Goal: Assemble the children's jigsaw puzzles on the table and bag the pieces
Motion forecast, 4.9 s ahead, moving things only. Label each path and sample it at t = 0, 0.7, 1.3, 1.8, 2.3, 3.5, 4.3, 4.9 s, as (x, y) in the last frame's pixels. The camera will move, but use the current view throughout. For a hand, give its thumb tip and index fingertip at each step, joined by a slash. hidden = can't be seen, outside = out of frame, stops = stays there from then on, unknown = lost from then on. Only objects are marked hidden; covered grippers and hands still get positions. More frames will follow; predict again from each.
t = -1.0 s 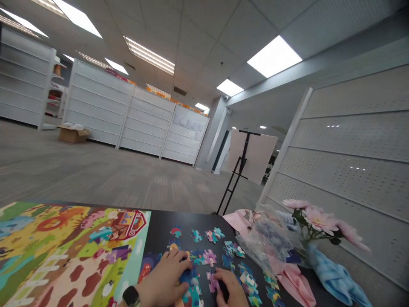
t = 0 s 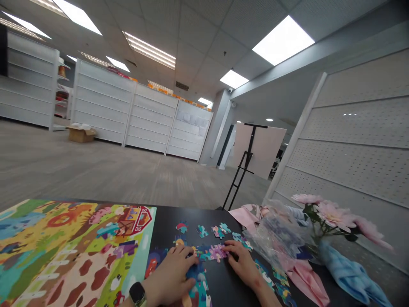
purple, white and teal puzzle piece: hidden hidden hidden hidden (247, 251) (225, 300) outside outside
right hand: (229, 255)/(222, 251) (246, 247)/(238, 241) (251, 262)/(245, 250) (251, 253)/(246, 246) (249, 258)/(244, 248) (227, 282)/(224, 286) (231, 302)/(222, 285) outside

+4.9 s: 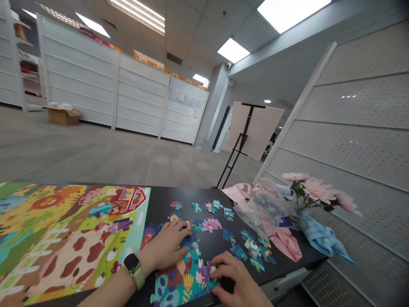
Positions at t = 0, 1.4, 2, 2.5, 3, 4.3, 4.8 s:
teal puzzle piece with white marks: (217, 205) (219, 206) (205, 250) (207, 253) stops
white rabbit puzzle piece: (252, 247) (252, 247) (252, 247) (253, 248) (253, 249) (219, 271) (222, 273)
left hand: (186, 249)/(194, 237) (185, 249)/(194, 236) (184, 251)/(195, 241) (192, 267)/(206, 265) stops
right hand: (218, 290)/(211, 278) (220, 207)/(218, 202) (213, 262)/(204, 256) (242, 245)/(234, 238) (261, 263)/(258, 251) (226, 276)/(218, 270) (240, 267)/(232, 258)

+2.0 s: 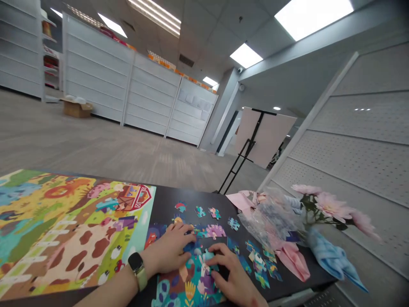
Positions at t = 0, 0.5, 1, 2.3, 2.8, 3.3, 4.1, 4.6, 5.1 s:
white rabbit puzzle piece: (257, 259) (258, 260) (258, 262) (223, 282) (227, 282) stops
dark blue puzzle piece: (244, 263) (244, 263) (244, 263) hidden (239, 260) (243, 261) (205, 236) (207, 238) hidden
left hand: (187, 256)/(199, 247) (195, 275)/(210, 274) (199, 274)/(209, 272) (196, 274)/(208, 271) (196, 274)/(209, 272) (191, 246)/(200, 245) (183, 247)/(193, 245) (181, 247)/(193, 245) (178, 247)/(194, 245)
right hand: (216, 271)/(207, 264) (247, 256)/(238, 248) (266, 279)/(263, 265) (230, 289)/(222, 281) (244, 280)/(236, 269) (244, 268)/(242, 258) (210, 236)/(207, 234) (217, 233)/(210, 233) (241, 226)/(235, 225)

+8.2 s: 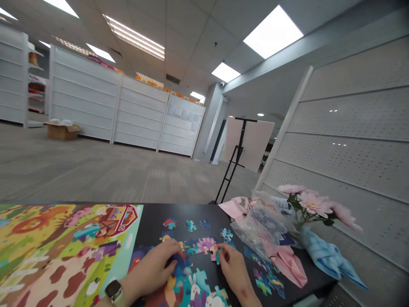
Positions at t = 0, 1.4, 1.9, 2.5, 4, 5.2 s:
pink and teal puzzle piece: (215, 254) (219, 258) (218, 258) (217, 263) (208, 261) (208, 261)
left hand: (173, 263)/(184, 262) (171, 267)/(183, 265) (170, 269)/(182, 267) (170, 269)/(182, 266) (171, 270)/(181, 270) unknown
right hand: (220, 250)/(214, 250) (219, 259)/(216, 257) (220, 261)/(217, 257) (224, 277)/(216, 257) (254, 269)/(245, 252) (275, 256)/(266, 237)

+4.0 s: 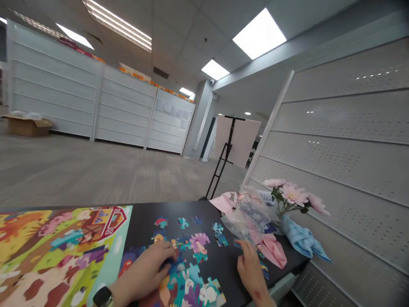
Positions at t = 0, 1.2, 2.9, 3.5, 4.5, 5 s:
green and yellow puzzle piece: hidden hidden (264, 258) (229, 285) (225, 288) (225, 288)
purple and green puzzle piece: (251, 275) (251, 275) (251, 275) (251, 275) (251, 275) (239, 265)
right hand: (242, 258)/(235, 244) (261, 244)/(253, 228) (263, 253)/(264, 252) (230, 277)/(236, 290) (249, 292)/(236, 262) (233, 268)/(223, 257)

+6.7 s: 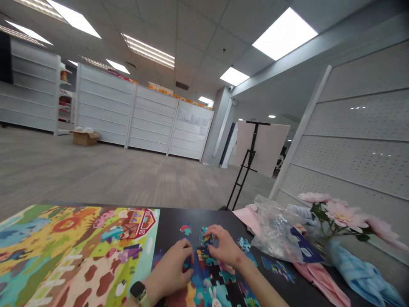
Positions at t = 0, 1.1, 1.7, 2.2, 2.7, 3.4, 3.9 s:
left hand: (187, 273)/(192, 268) (189, 270)/(191, 249) (190, 271)/(194, 247) (189, 269)/(192, 243) (190, 270)/(192, 244) (190, 270)/(192, 245) (189, 269)/(191, 247)
right hand: (213, 249)/(204, 240) (202, 247)/(195, 249) (206, 250)/(200, 236) (210, 246)/(202, 239) (215, 248)/(206, 246) (220, 239)/(208, 230) (227, 228)/(222, 223)

